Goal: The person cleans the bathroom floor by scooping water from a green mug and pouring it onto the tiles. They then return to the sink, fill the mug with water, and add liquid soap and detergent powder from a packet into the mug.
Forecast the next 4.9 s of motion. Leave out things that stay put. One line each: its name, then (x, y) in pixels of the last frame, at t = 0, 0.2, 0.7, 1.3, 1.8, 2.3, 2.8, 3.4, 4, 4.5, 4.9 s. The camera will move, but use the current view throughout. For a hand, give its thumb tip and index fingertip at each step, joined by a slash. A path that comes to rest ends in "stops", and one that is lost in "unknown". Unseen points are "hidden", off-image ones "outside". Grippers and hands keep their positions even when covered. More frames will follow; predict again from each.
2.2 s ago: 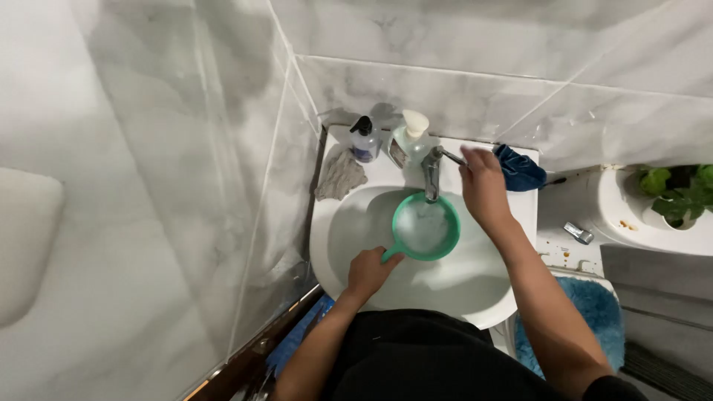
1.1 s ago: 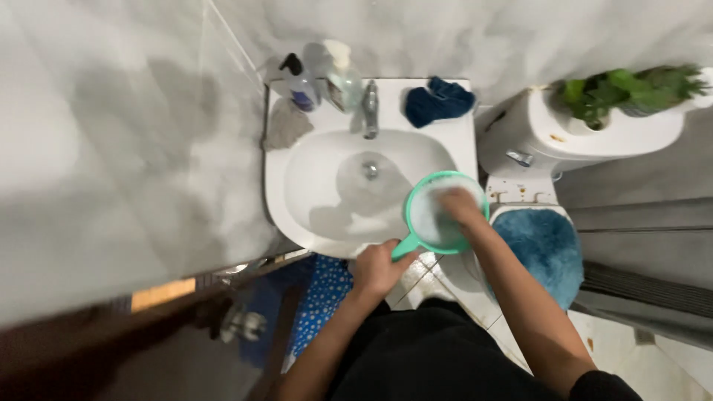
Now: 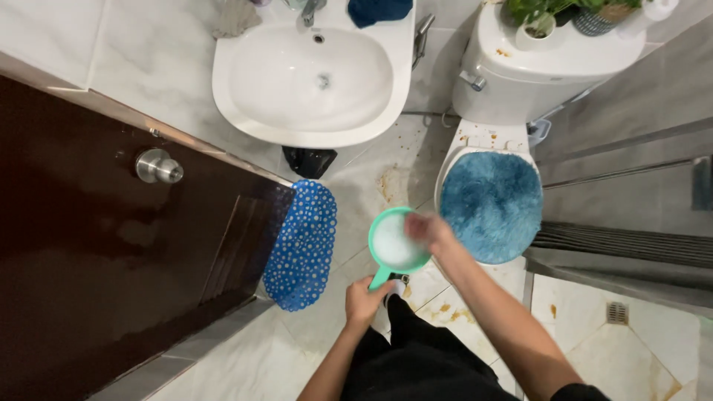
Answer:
green plastic mug with long handle: (399, 241) (398, 255) (364, 267) (367, 345) (385, 378) outside outside outside outside outside outside
left hand: (392, 284)/(382, 288) (388, 302)/(383, 300) (363, 310)/(359, 313) (354, 387)/(347, 390) outside outside outside outside outside outside outside
right hand: (418, 212)/(409, 216) (402, 238)/(399, 241) (373, 210)/(361, 210) (378, 292)/(372, 289) (407, 342)/(406, 338) (482, 379)/(472, 370) outside outside outside outside outside

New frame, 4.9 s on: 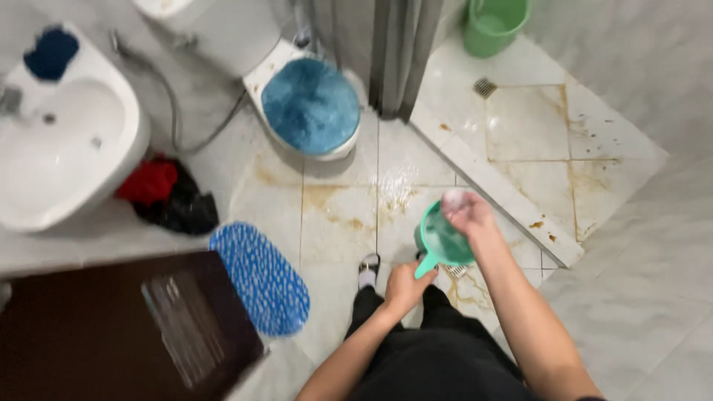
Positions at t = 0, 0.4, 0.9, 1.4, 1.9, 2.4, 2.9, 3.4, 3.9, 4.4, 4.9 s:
green plastic mug with long handle: (447, 234) (431, 244) (468, 315) (469, 355) outside outside outside (554, 343) (553, 350) (510, 366) outside
left hand: (437, 272)/(425, 276) (404, 277)/(396, 273) (423, 330)/(418, 318) (424, 367)/(421, 351) outside outside outside/(445, 388) (509, 331)/(504, 319) (512, 328)/(507, 319) (474, 334)/(477, 325) (397, 386)/(401, 373)
right hand: (468, 190)/(459, 190) (490, 214)/(480, 208) (482, 293)/(476, 290) (525, 364)/(523, 356) (481, 394)/(472, 379) (493, 397)/(488, 388) (530, 379)/(532, 366) (531, 353)/(527, 346) (606, 384)/(602, 373) (489, 373)/(476, 366) outside

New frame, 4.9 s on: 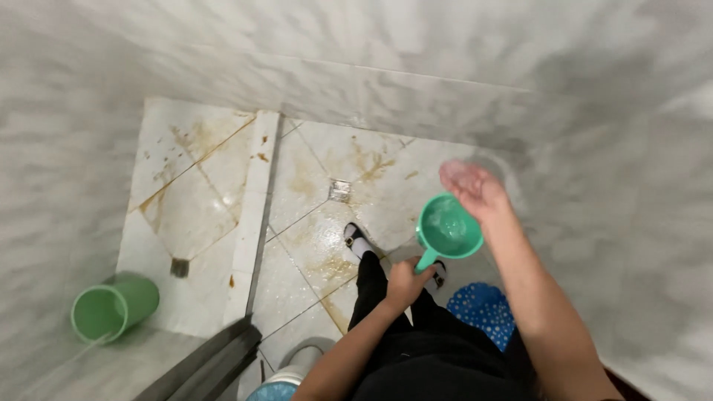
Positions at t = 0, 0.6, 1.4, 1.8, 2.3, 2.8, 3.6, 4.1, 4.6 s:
green plastic mug with long handle: (451, 226) (526, 285) (474, 261) (506, 266) (441, 231) (458, 247) (460, 289) (472, 355) (462, 358)
left hand: (435, 270)/(426, 264) (494, 323)/(481, 310) (460, 306)/(448, 296) (479, 309)/(465, 296) (419, 269)/(404, 261) (415, 270)/(410, 254) (420, 307)/(414, 293) (423, 368)/(421, 344) (417, 376)/(413, 357)
right hand: (473, 166)/(463, 165) (516, 256)/(515, 262) (476, 233)/(469, 231) (476, 251)/(466, 251) (527, 232)/(507, 233) (475, 250)/(473, 244) (504, 341)/(485, 335) (472, 352)/(475, 346) (475, 352)/(454, 353)

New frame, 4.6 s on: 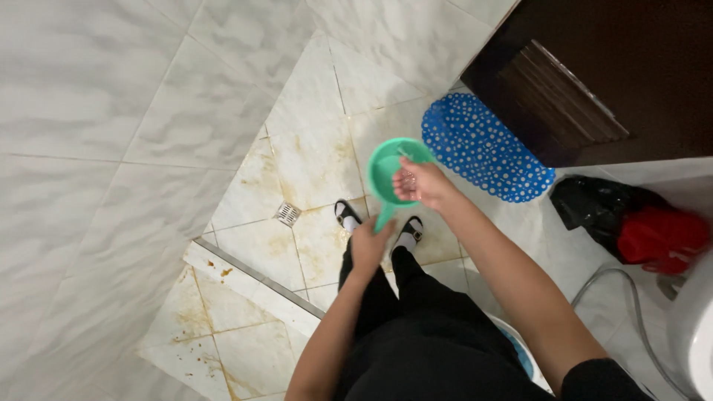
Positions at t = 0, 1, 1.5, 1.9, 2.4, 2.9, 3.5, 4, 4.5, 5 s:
green plastic mug with long handle: (399, 173) (329, 209) (278, 153) (271, 69) (266, 11) (229, 79) (175, 235) (186, 352) (159, 381) outside
left hand: (394, 223)/(385, 218) (332, 268)/(322, 262) (293, 195)/(294, 199) (285, 123)/(282, 126) (285, 51)/(283, 62) (265, 114)/(263, 124) (227, 254)/(227, 257) (211, 350)/(222, 349) (198, 381)/(204, 377) (252, 385)/(261, 373)
right hand: (402, 157)/(398, 177) (329, 198)/(348, 202) (288, 39)/(277, 41) (268, 57)/(273, 63) outside (239, 38)/(235, 46) (217, 220)/(227, 226) (116, 306)/(129, 301) (220, 319)/(226, 311) outside

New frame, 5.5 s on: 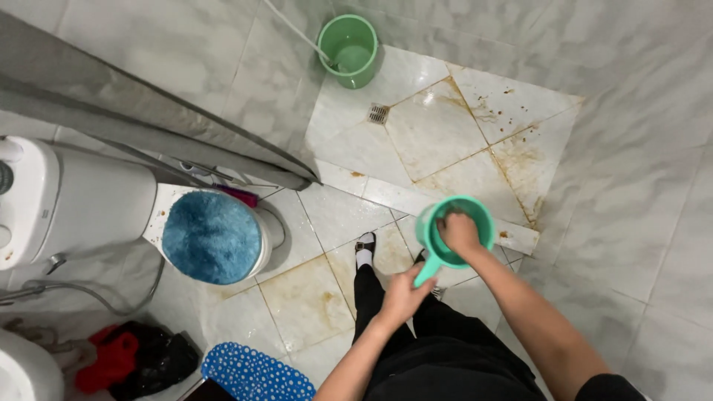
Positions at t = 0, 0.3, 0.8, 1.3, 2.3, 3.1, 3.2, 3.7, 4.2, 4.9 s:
green plastic mug with long handle: (457, 232) (501, 206) (563, 138) (674, 94) (433, 62) (435, 177) (415, 184) (259, 254) (133, 356) outside
left hand: (436, 283)/(429, 267) (473, 250)/(465, 235) (509, 185)/(507, 165) (572, 137)/(592, 119) (446, 129)/(429, 113) (454, 221)/(443, 218) (446, 226)/(431, 222) (308, 293)/(297, 278) (193, 369)/(186, 355) outside/(33, 400)
right hand: (437, 224)/(449, 228) (486, 190)/(486, 193) (578, 181)/(566, 179) (609, 144)/(597, 139) (574, 46)/(589, 43) (488, 201)/(486, 196) (466, 202)/(464, 203) (289, 282)/(296, 268) (179, 366)/(181, 343) outside

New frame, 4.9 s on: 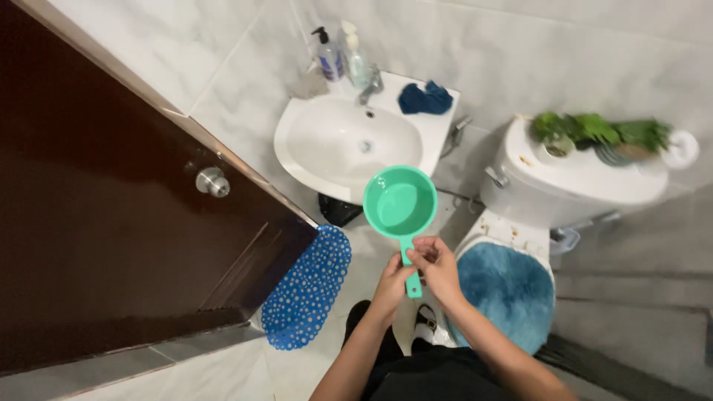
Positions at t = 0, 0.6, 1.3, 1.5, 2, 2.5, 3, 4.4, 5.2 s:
green plastic mug with long handle: (400, 203) (360, 141) (348, 122) stops
clear soap bottle with purple label: (330, 61) (330, 61) (330, 61) (330, 61) (325, 68) (364, 141) (376, 144) stops
black pump cap: (321, 35) (321, 35) (321, 35) (321, 35) (294, 43) (347, 109) (362, 113) (328, 90) (356, 116)
left hand: (417, 264)/(414, 253) (339, 170)/(337, 171) (324, 110)/(323, 102) (327, 50)/(311, 38) (305, 39)/(305, 37) (356, 102)/(356, 111) (368, 106)/(369, 114) (337, 79)/(336, 84) (364, 131)/(362, 119)
right hand: (404, 254)/(413, 244) (367, 93)/(383, 86) (385, 79)/(380, 66) (387, 87)/(393, 81) (362, 118)/(364, 121) (343, 126)/(352, 125) (352, 135)/(375, 132) (343, 124)/(371, 130) (348, 139)/(372, 133)

